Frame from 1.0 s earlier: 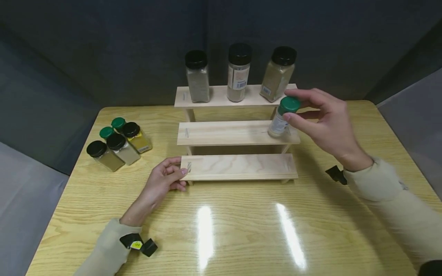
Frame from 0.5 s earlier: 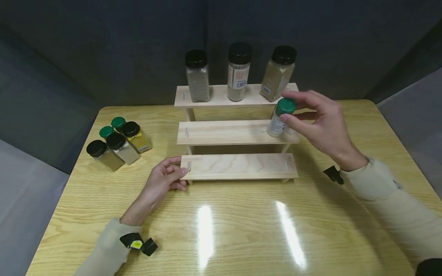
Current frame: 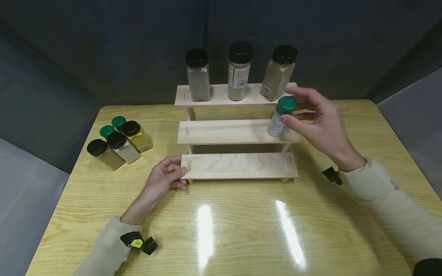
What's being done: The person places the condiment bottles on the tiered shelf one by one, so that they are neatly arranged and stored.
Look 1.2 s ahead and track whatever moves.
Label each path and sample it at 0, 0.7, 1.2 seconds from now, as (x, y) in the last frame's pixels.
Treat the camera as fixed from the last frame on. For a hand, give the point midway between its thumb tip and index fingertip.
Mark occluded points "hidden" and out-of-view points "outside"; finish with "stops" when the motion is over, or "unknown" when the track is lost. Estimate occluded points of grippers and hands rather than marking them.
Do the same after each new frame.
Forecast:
right hand: (290, 105) (312, 134) (294, 153)

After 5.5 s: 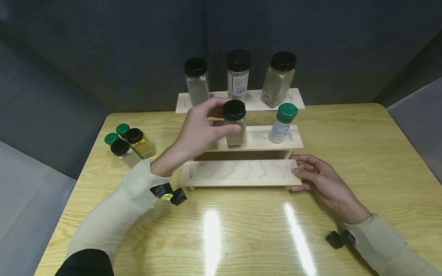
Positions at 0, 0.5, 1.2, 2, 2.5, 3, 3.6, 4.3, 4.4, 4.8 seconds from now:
left hand: (243, 118) (246, 117) (247, 117) (193, 128) (128, 128) (120, 141) (129, 148) stops

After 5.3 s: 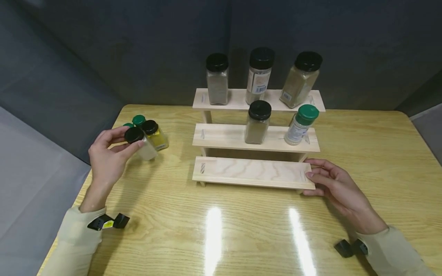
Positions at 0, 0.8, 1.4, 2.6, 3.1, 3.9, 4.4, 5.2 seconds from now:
black-capped square jar of off-white powder: (142, 144) (149, 140) (160, 135) (192, 123) (206, 119) (213, 121) stops
left hand: (145, 136) (152, 131) (163, 125) (195, 113) (211, 110) (220, 111) (220, 112) (152, 115)

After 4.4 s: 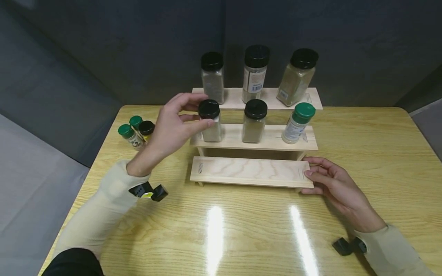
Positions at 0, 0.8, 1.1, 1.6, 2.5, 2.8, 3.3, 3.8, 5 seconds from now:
small green-capped spice bottle with patterned label: (131, 136) (131, 136) (131, 136) (131, 136) (129, 138) (130, 138) (128, 138) (125, 138) (159, 147)
left hand: (216, 112) (148, 116) (126, 117) (132, 124) (139, 127) (138, 129) (137, 130) (137, 129) (170, 136)

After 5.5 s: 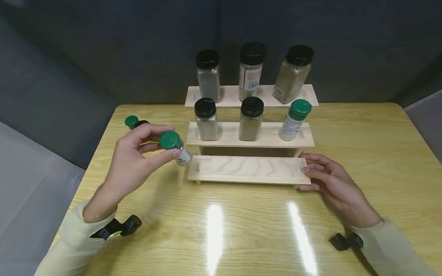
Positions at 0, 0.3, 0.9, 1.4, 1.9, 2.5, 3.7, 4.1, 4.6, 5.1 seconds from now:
small green-capped spice bottle with patterned label: (176, 148) (189, 151) (233, 163) (260, 164) (283, 165) (291, 163) stops
left hand: (184, 142) (197, 145) (245, 159) (273, 162) (296, 163) (305, 161) (304, 159) (300, 154) (253, 160) (179, 153)

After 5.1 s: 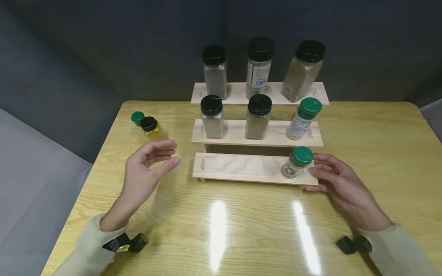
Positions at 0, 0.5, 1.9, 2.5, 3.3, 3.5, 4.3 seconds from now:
black-capped jar of yellow spice: (153, 130) (153, 130) (155, 132) (154, 134) (158, 139) (158, 140) (164, 145)
left hand: (184, 151) (151, 127) (159, 123) (158, 125) (163, 129) (163, 131) (170, 138)

